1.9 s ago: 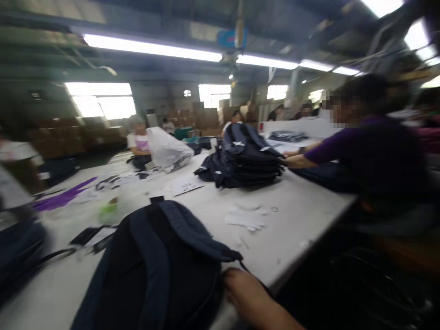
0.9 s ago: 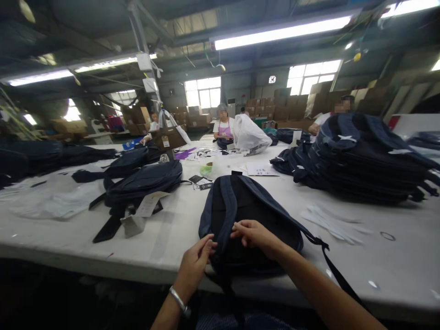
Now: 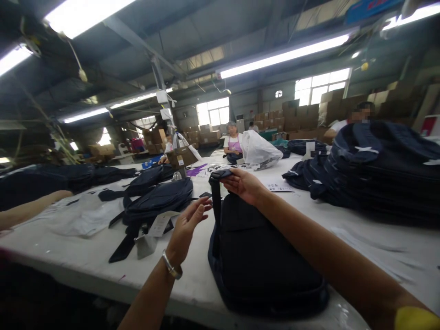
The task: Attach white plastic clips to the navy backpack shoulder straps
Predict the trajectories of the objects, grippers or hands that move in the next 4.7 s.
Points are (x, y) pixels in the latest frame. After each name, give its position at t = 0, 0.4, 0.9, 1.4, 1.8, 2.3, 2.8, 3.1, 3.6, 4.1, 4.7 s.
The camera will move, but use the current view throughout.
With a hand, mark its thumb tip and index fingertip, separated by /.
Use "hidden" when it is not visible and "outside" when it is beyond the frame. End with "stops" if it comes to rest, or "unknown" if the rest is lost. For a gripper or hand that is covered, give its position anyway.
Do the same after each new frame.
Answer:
left hand: (204, 206)/(209, 199) (212, 194)/(213, 191) (205, 203)/(200, 198) (200, 204)/(200, 203) (205, 215)/(205, 213) (206, 230)/(206, 230) (213, 227)/(205, 217) (215, 222)/(213, 222) (218, 222)/(220, 221) (236, 237)/(237, 237) (238, 233)/(238, 239)
right hand: (231, 170)/(225, 172) (214, 162)/(210, 172) (210, 171)/(208, 170) (207, 164)/(204, 168) (203, 166)/(203, 168) (201, 168)/(201, 171) (200, 171)/(200, 174) (201, 170)/(202, 174) (217, 196)/(217, 196) (248, 253)/(244, 247) (242, 253)/(237, 256)

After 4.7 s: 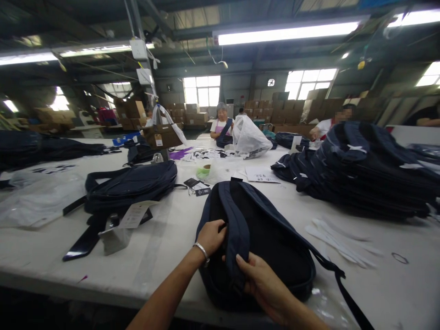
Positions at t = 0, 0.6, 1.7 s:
left hand: (229, 228)/(229, 233) (230, 237)/(231, 236) (209, 227)/(212, 227)
right hand: (238, 254)/(230, 256) (223, 261)/(216, 261) (222, 241)/(222, 233)

